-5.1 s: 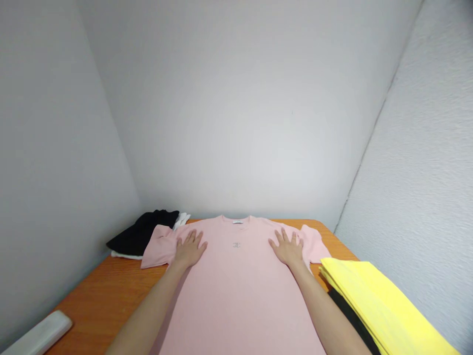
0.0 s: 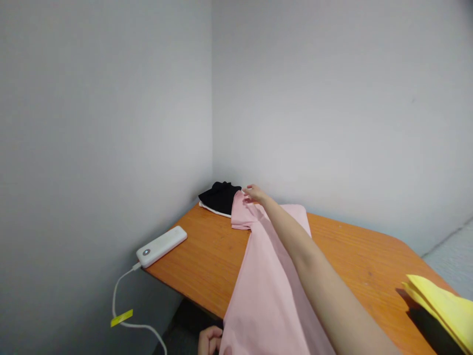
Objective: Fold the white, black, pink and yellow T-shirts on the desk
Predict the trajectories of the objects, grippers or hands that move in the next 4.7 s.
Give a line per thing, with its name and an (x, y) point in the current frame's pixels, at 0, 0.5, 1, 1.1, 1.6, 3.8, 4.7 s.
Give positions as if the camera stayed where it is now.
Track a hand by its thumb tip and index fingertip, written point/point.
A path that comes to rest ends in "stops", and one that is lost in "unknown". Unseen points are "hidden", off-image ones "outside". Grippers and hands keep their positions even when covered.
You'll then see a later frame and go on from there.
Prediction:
pink T-shirt: (270, 276) (276, 278) (302, 302) (303, 307) (309, 313) (285, 270) (287, 263)
right hand: (245, 186)/(246, 187) (294, 235)/(296, 227) (319, 245)/(316, 234) (353, 292)/(346, 287) outside (270, 221)/(274, 213) (264, 230)/(274, 220)

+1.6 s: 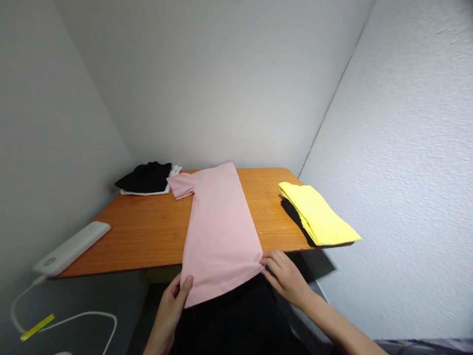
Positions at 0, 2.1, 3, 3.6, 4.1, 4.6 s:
pink T-shirt: (219, 229) (219, 215) (218, 210) (221, 207) stops
right hand: (267, 272)/(260, 267) (200, 185)/(204, 178) (195, 193)/(203, 182) (206, 199)/(205, 201) (223, 175)/(222, 174) (201, 184)/(203, 177)

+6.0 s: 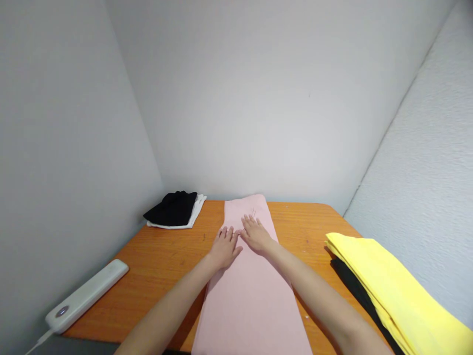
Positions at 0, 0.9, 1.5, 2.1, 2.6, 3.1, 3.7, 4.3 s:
pink T-shirt: (250, 271) (251, 289) (251, 301) (254, 285) (257, 273) (254, 258) (252, 257) (252, 261)
left hand: (241, 248)/(238, 233) outside/(214, 334) outside unknown
right hand: (242, 231)/(244, 219) outside/(301, 336) outside unknown

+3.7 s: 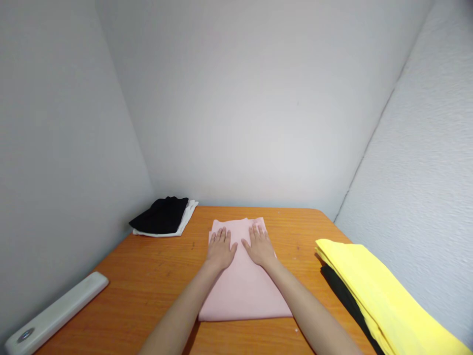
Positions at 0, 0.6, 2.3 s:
pink T-shirt: (241, 268) (240, 278) (363, 351)
left hand: (237, 243)/(230, 232) (237, 257)/(234, 242) (262, 248)/(249, 242)
right hand: (243, 240)/(250, 227) (242, 257)/(250, 240) (380, 340)/(391, 344)

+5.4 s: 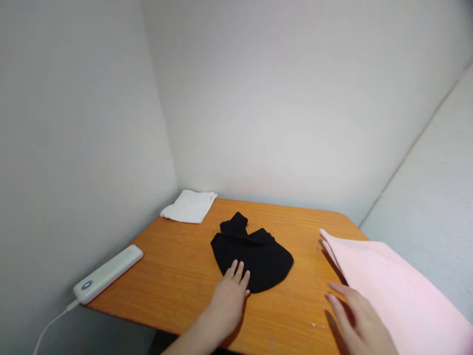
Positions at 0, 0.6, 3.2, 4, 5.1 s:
black T-shirt with white logo: (251, 254) (278, 308) (275, 316) (254, 278) (257, 277)
left hand: (248, 289)/(251, 274) (236, 266)/(230, 275) (157, 190)/(157, 190) (212, 216)/(209, 210) (248, 227)/(246, 217)
right hand: (336, 303)/(333, 294) (301, 285)/(299, 275) (383, 205)/(378, 204) (278, 237)/(287, 228) (268, 229)/(274, 218)

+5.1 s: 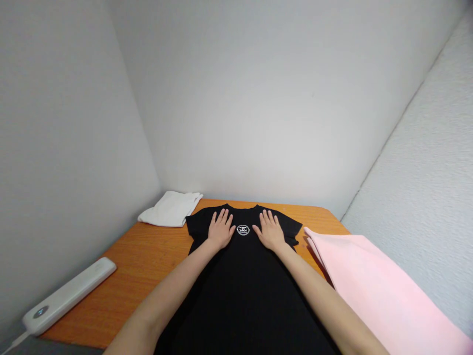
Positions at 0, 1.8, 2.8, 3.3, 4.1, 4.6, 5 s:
black T-shirt with white logo: (244, 276) (250, 281) (225, 283) (224, 285) (238, 288) (235, 285) (230, 281)
left hand: (235, 225)/(233, 215) outside/(322, 352) unknown
right hand: (255, 225)/(261, 213) (289, 202)/(288, 201) (202, 202)/(205, 203) (226, 222)/(228, 216) (230, 231)/(235, 219) stops

